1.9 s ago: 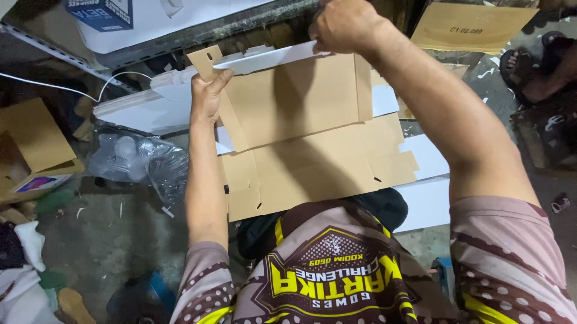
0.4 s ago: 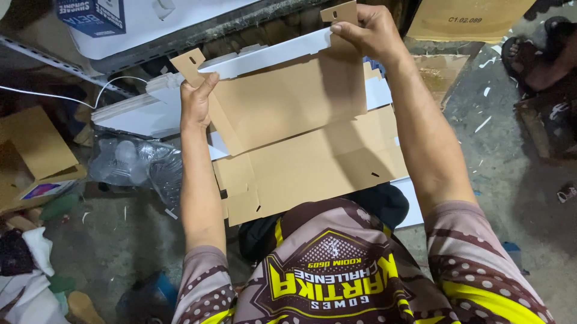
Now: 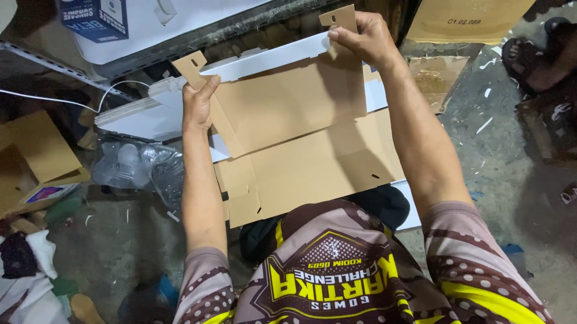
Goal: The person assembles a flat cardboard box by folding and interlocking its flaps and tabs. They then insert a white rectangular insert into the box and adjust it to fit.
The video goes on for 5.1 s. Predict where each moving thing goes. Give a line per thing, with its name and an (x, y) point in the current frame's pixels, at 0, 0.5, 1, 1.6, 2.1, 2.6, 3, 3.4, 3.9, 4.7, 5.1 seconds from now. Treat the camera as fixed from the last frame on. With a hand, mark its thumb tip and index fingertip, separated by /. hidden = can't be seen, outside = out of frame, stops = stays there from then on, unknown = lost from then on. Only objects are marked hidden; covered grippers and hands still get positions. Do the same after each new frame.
left hand: (215, 80)/(214, 79) (161, 58)/(142, 50) (291, 52)/(288, 49) (288, 57)/(286, 55) (276, 58)/(272, 62) (222, 69)/(218, 69) (217, 75)/(213, 72) (215, 72)/(211, 72) (210, 101)/(199, 51) (213, 91)/(210, 76) (214, 86)/(214, 77)
right hand: (334, 34)/(336, 33) (335, 33)/(336, 29) (339, 33)/(341, 33) (316, 48)/(322, 41) (322, 45)/(324, 40) (319, 49)/(324, 40) (322, 50)/(327, 42) (322, 51)/(327, 43) (325, 48)/(329, 41) (300, 34)/(297, 28) (341, 281)/(300, 254)

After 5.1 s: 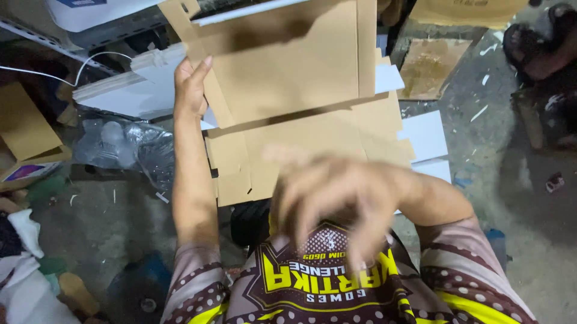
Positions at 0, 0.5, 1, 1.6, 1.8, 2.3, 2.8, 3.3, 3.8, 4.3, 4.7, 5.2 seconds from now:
brown and white cardboard box: (296, 110) (293, 103) (287, 93) (283, 80) (279, 75) (276, 74) (272, 80) (278, 81) (280, 84) stops
left hand: (209, 62)/(209, 52) (204, 41)/(208, 33) (198, 30)/(203, 25) (189, 45)/(184, 31) (186, 46)/(171, 20) (182, 40)/(171, 16) (188, 48)/(180, 41) (199, 56)/(163, 44) (215, 80)/(202, 74) stops
right hand: (354, 282)/(309, 251) outside (271, 217)/(280, 210) (303, 173)/(300, 142) (299, 173)/(299, 147) (350, 54)/(358, 27) (342, 52)/(344, 53) (343, 51)/(343, 44) (367, 52)/(368, 36) (358, 88)/(353, 74) (338, 88)/(342, 74) (331, 103)/(336, 63)

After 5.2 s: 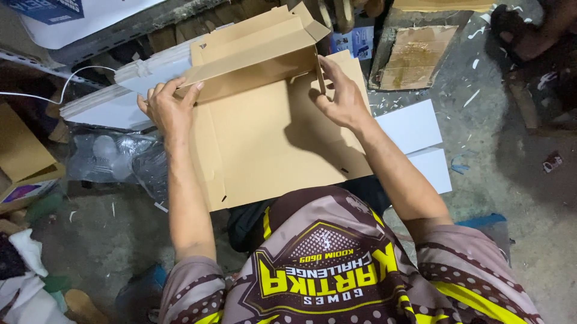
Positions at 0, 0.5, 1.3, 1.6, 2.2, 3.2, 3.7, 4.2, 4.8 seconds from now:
left hand: (203, 86)/(186, 80) (203, 90)/(181, 72) (327, 65)/(313, 81) (330, 67)/(316, 81) (336, 72)/(324, 83) (340, 71)/(327, 86) (342, 73)/(325, 87) (340, 85)/(336, 89) (320, 82)/(328, 74)
right hand: (317, 98)/(319, 57) (323, 103)/(318, 67) (338, 126)/(337, 99) (360, 176)/(347, 153) (360, 128)/(361, 123) (368, 136)/(368, 121) (349, 125)/(351, 101) (345, 121)/(344, 111) (347, 122)/(348, 121)

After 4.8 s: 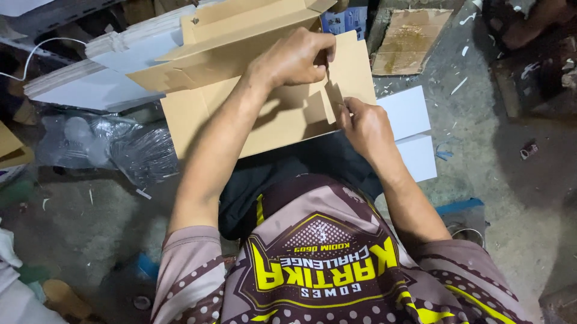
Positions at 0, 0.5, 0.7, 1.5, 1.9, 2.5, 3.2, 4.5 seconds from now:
left hand: (317, 70)/(325, 61) (318, 67)/(325, 61) (318, 69)/(326, 65) (325, 76)/(333, 75) (327, 78)/(349, 66) (329, 80)/(350, 68) (344, 148)/(341, 146) (194, 175)/(195, 173)
right hand: (344, 113)/(345, 112) (342, 111)/(342, 109) (341, 111)/(341, 109) (344, 110)/(343, 110) (342, 101)/(348, 111) (342, 99)/(355, 103) (350, 95)/(356, 99) (276, 138)/(271, 111)

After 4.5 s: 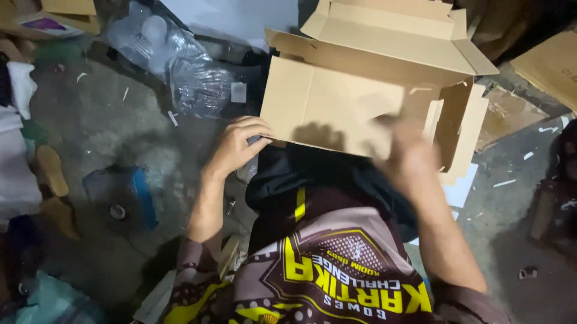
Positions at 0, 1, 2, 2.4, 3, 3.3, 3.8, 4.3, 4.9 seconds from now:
left hand: (269, 139)/(273, 138) (288, 157)/(281, 136) (288, 147)/(294, 141) (285, 131)/(283, 118) (289, 63)/(283, 53) (290, 60)/(281, 64) (309, 59)/(285, 74) (305, 66)/(297, 64) (313, 57)/(292, 72)
right hand: (368, 148)/(382, 124) (320, 144)/(323, 150) (309, 152)/(298, 127) (320, 157)/(294, 134) (316, 162)/(300, 134) stops

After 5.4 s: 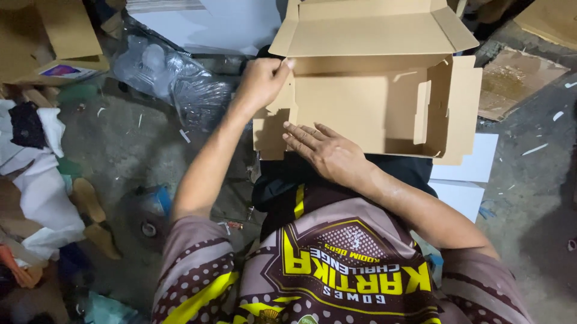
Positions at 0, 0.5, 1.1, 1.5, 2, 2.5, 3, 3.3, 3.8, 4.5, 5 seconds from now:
left hand: (290, 62)/(279, 83) (288, 74)/(292, 81) (291, 90)/(283, 104) (276, 72)/(273, 93) (278, 72)/(277, 90) (284, 85)/(277, 103) (292, 89)/(282, 110) (292, 95)/(289, 103) (298, 100)/(284, 115) (292, 111)/(284, 109) (287, 106)/(286, 104)
right hand: (306, 159)/(287, 133) (305, 151)/(287, 135) (290, 162)/(286, 128) (293, 154)/(284, 128) (292, 155)/(283, 128) (297, 154)/(285, 129) (281, 138)/(302, 142) (289, 138)/(306, 141) (290, 141)/(300, 146) (289, 141)/(296, 145) (428, 108)/(414, 106)

